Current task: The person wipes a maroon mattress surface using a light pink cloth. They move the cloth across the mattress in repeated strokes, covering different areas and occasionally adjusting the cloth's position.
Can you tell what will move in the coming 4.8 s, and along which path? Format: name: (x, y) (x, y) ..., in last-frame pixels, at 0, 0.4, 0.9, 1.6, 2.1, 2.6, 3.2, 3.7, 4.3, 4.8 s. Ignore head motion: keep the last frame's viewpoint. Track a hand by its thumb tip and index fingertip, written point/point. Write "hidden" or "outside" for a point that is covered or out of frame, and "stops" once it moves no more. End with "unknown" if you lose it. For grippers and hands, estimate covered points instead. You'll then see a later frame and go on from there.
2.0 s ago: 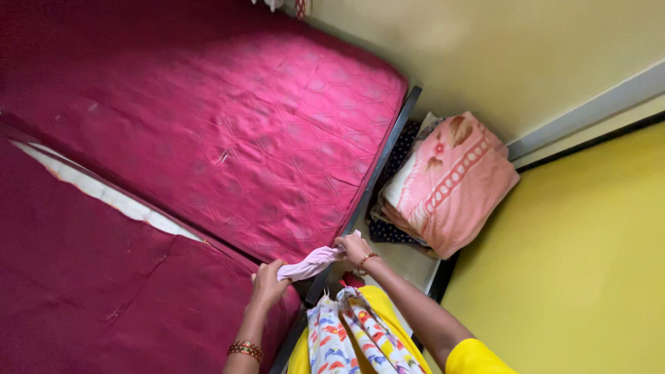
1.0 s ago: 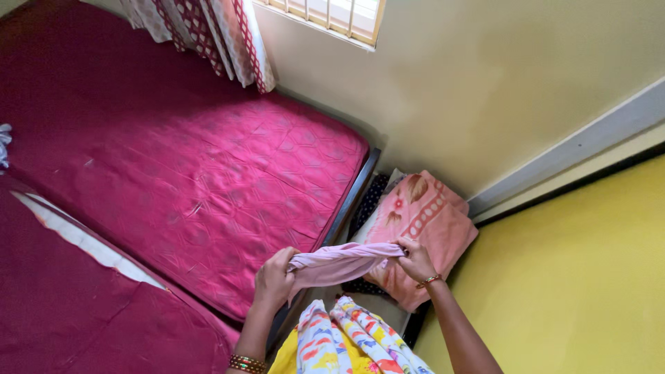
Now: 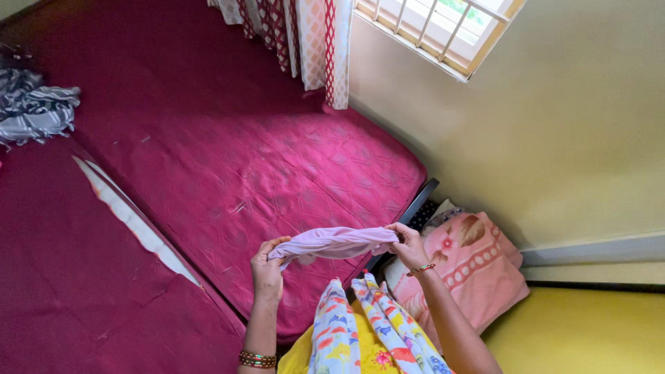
light pink cloth: (334, 242) (321, 229) (323, 186) (359, 125) (339, 102) (334, 113) (355, 123) (387, 148) (360, 152) (427, 179)
left hand: (286, 254)/(288, 239) (273, 237)/(273, 225) (284, 199)/(284, 199) (345, 129)/(341, 126) (335, 112)/(332, 105) (349, 133)/(336, 121) (358, 135)/(355, 133) (399, 168)/(390, 156) (384, 173)/(368, 170) (425, 192)/(422, 194)
right hand: (388, 241)/(383, 232) (374, 228)/(368, 219) (359, 179)/(356, 176) (384, 130)/(379, 126) (353, 109)/(351, 100) (345, 120)/(340, 112) (365, 125)/(363, 119) (390, 144)/(390, 142) (365, 158)/(363, 152) (430, 169)/(428, 168)

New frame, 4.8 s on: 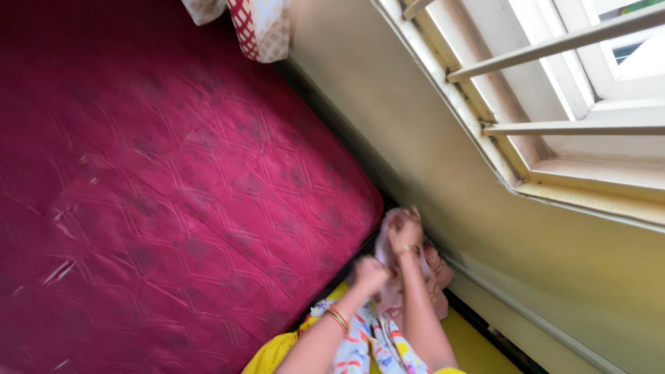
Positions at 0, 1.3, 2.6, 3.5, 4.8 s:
light pink cloth: (386, 237) (228, 159) (245, 113) (260, 148) (263, 237)
left hand: (379, 260)/(373, 259) (253, 195)/(237, 176) (240, 167)/(231, 142) (252, 186)/(247, 181) (277, 243)/(261, 236)
right hand: (393, 221)/(391, 216) (253, 173)/(244, 159) (258, 124)/(254, 105) (277, 150)/(276, 140) (290, 250)/(281, 241)

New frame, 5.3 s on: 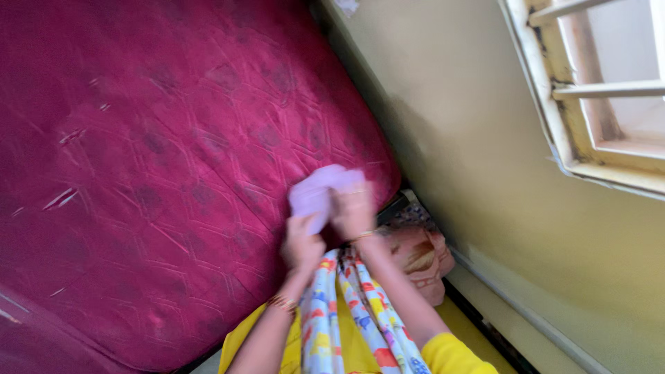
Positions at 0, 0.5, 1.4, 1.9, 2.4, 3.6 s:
light pink cloth: (320, 190) (356, 203) (361, 240) (233, 173) (292, 315) (202, 230)
left hand: (311, 238)/(315, 218) (366, 245)/(370, 226) (351, 258)/(355, 248) (213, 210)/(207, 182) (283, 329)/(287, 322) (169, 254)/(166, 229)
right hand: (337, 203)/(333, 193) (393, 200)/(395, 195) (373, 242)/(372, 239) (278, 204)/(267, 177) (297, 327)/(301, 320) (248, 243)/(246, 229)

